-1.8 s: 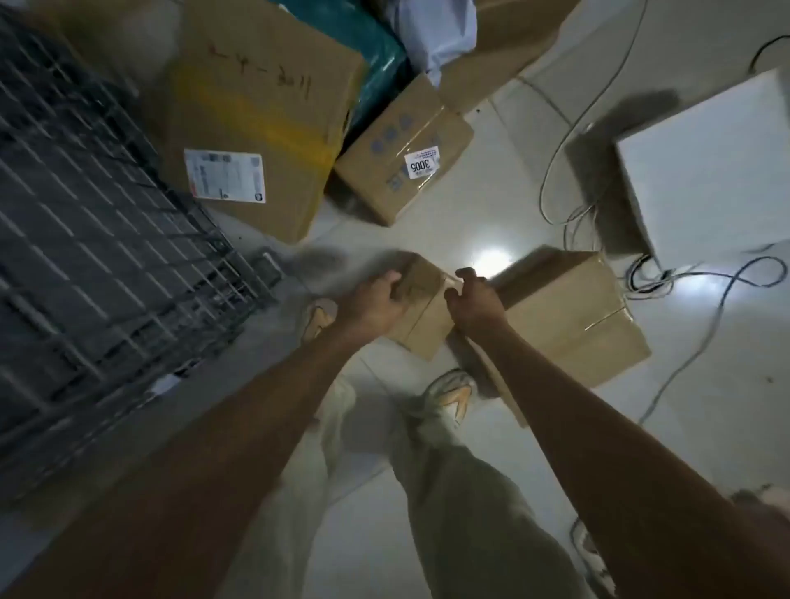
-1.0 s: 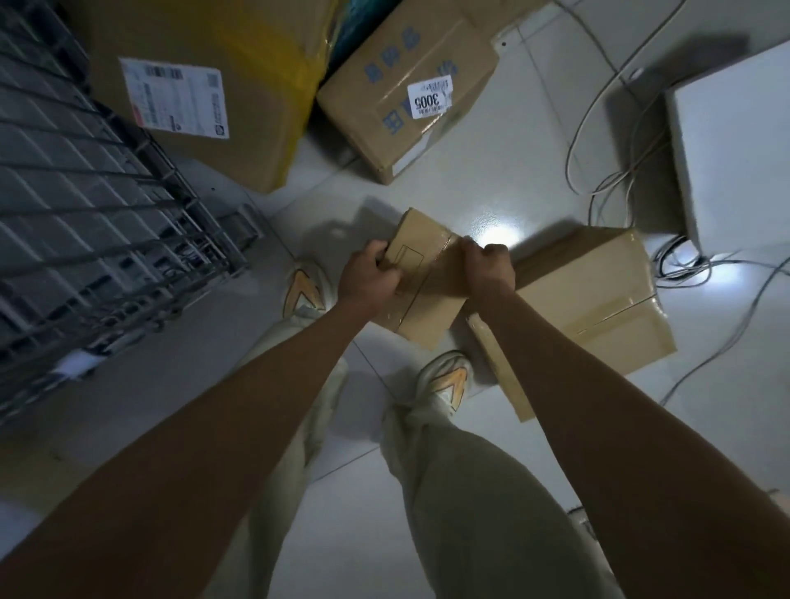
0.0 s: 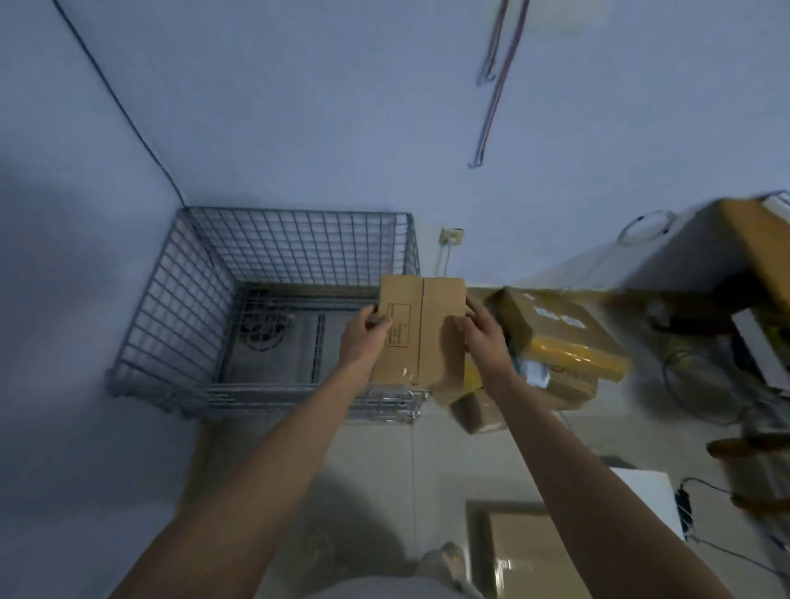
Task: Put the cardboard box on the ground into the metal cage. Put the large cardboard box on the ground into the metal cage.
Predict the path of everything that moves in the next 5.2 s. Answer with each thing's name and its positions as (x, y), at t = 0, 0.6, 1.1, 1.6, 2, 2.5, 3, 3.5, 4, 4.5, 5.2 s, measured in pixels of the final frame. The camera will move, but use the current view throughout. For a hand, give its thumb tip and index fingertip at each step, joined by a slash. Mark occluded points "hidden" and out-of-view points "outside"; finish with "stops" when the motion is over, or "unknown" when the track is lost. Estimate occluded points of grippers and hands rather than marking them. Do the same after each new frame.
small plain cardboard box: (421, 331) (291, 298) (262, 308) (271, 318) (264, 305) (255, 304) stops
left hand: (389, 316)/(383, 307) (231, 285)/(231, 280) (221, 281)/(219, 278) (248, 301)/(243, 297) (248, 307)/(244, 291) (257, 303)/(251, 297) (282, 270)/(280, 265) (388, 248)/(389, 241) (525, 331)/(519, 316) (590, 339)/(576, 325) (602, 300)/(587, 297)
right hand: (458, 317)/(456, 296) (292, 274)/(298, 256) (262, 282)/(274, 287) (271, 311)/(279, 303) (266, 304)/(273, 295) (286, 304)/(298, 301) (313, 272)/(330, 279) (410, 260)/(430, 276) (575, 353)/(581, 365) (653, 357)/(657, 375) (680, 324)/(678, 335)

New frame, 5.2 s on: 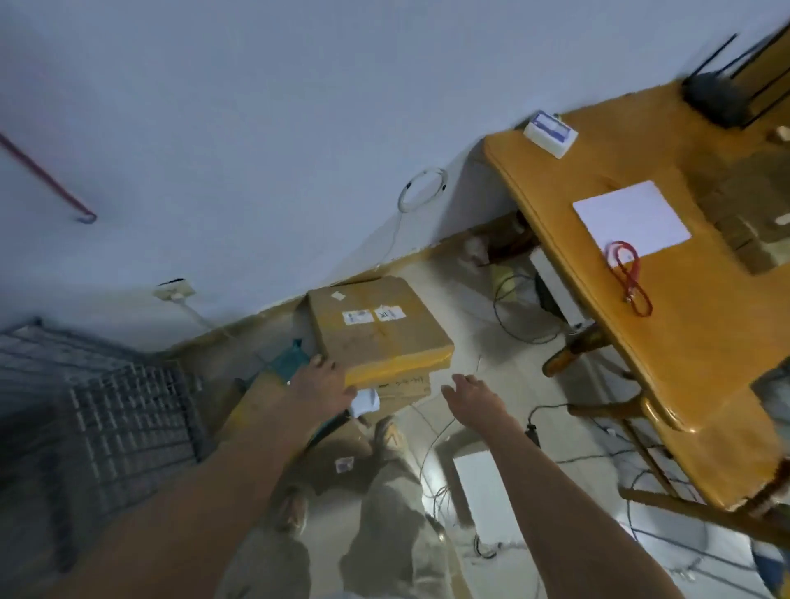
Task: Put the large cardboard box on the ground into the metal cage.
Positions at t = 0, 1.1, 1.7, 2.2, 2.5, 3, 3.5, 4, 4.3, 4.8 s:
large cardboard box with yellow tape cross: (378, 327) (382, 320) (385, 349) (322, 381) (257, 424) outside outside outside outside (56, 497)
left hand: (353, 382)/(340, 371) (347, 353)/(335, 359) (332, 375)/(321, 376) (199, 451)/(189, 440) (59, 509)/(40, 506) outside outside outside outside outside
right hand: (453, 380)/(458, 380) (444, 331)/(448, 337) (456, 342)/(458, 350) (430, 393)/(452, 421) (356, 446)/(398, 442) outside outside outside (5, 540)/(48, 499) (124, 500)/(148, 480)

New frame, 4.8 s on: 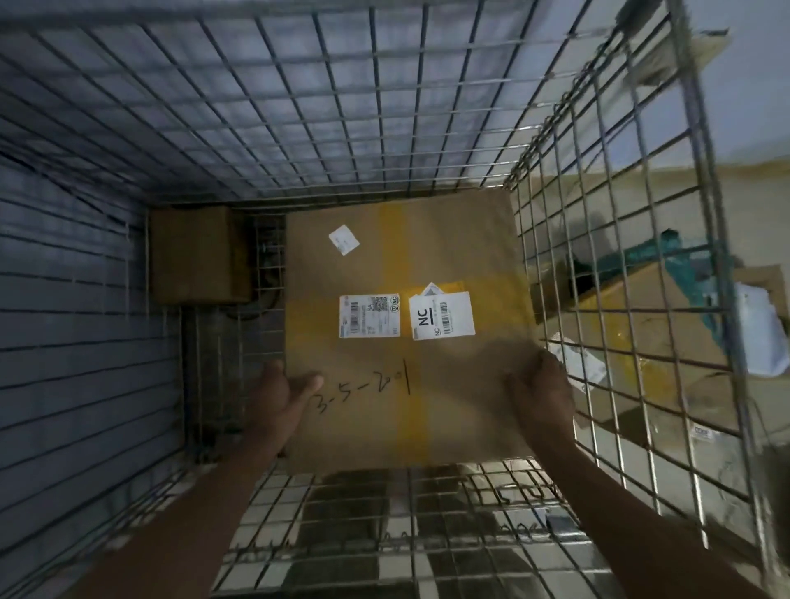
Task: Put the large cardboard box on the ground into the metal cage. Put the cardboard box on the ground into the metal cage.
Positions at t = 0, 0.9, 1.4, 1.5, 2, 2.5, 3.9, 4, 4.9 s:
large cardboard box with yellow tape cross: (407, 329) (410, 310) (420, 322) stops
left hand: (321, 378)/(297, 376) (338, 372)/(310, 355) (495, 368)/(445, 308) (635, 443)/(533, 337) unknown
right hand: (508, 374)/(533, 358) (473, 385)/(492, 350) (543, 351)/(558, 331) (716, 430)/(704, 382) unknown

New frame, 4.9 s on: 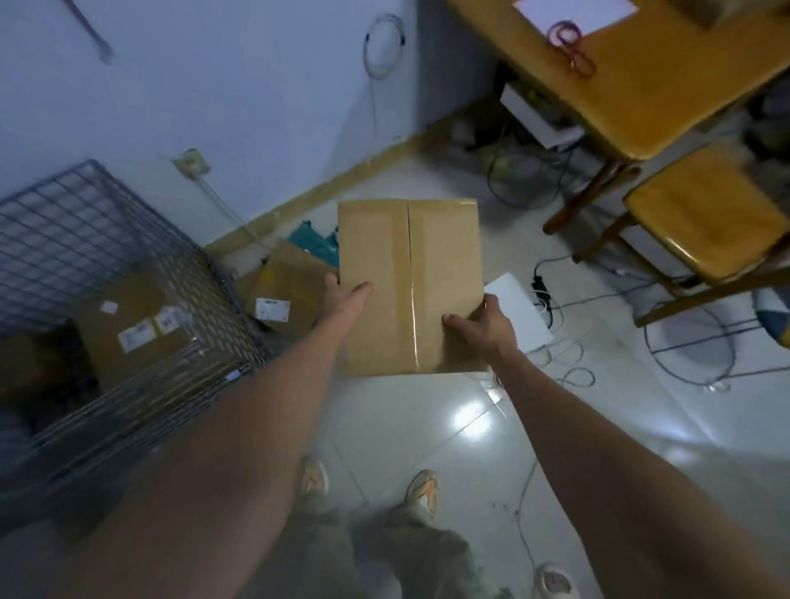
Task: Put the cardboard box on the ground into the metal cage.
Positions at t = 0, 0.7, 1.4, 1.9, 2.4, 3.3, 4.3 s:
medium cardboard box with clear tape: (411, 285) (9, 316) outside outside (1, 416) (33, 418) (34, 413)
left hand: (372, 281)/(348, 282) outside outside outside outside (1, 442)/outside outside/(1, 280)
right hand: (445, 313)/(476, 303) (18, 312)/(96, 296) outside outside/(12, 362) (22, 411)/(56, 398) (51, 422)/(74, 394) outside/(52, 284)

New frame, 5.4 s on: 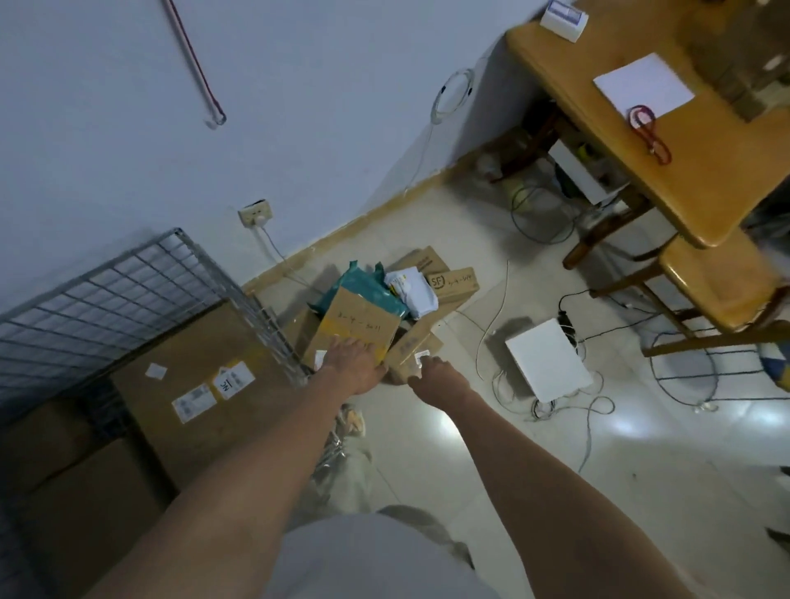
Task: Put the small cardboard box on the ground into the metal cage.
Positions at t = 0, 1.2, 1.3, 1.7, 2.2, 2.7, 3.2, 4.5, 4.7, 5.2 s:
small SF cardboard box with white label: (452, 287) (452, 287) (452, 287) (455, 283) (476, 245) (472, 229) (367, 296) (26, 511) outside (26, 454)
left hand: (382, 362)/(367, 353) (450, 279)/(437, 279) (445, 280)/(433, 280) (437, 281)/(430, 285) (451, 244)/(448, 252) (435, 225)/(440, 238) (327, 312)/(329, 317) outside outside (34, 487)/(21, 491)
right hand: (410, 375)/(424, 363) (490, 285)/(487, 279) (483, 286)/(484, 280) (474, 282)/(472, 283) (497, 235)/(503, 247) (508, 224)/(503, 221) (415, 278)/(406, 271) (59, 460)/(86, 445) (10, 454)/(42, 431) (37, 443)/(43, 416)

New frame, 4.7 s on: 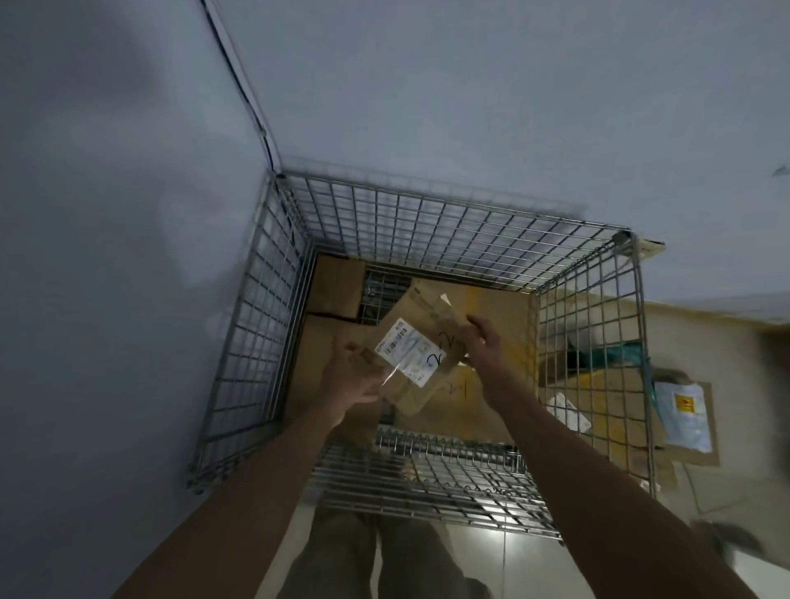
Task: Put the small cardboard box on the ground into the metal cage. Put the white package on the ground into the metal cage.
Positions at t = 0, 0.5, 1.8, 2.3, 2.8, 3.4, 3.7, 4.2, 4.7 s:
small SF cardboard box with white label: (415, 347) (388, 308) (390, 295) (385, 304) (387, 294) stops
left hand: (391, 375)/(363, 348) (369, 332)/(356, 326) (371, 310)/(363, 311) (364, 311)/(350, 308) (361, 305)/(365, 284) (349, 313)/(341, 292) (352, 323)/(340, 305) (444, 344)/(429, 314) outside
right hand: (462, 323)/(465, 317) (400, 305)/(410, 288) (402, 304)/(411, 299) (395, 314)/(407, 311) (403, 295)/(413, 296) (381, 324)/(383, 311) (388, 330)/(395, 319) (451, 337)/(468, 334) outside

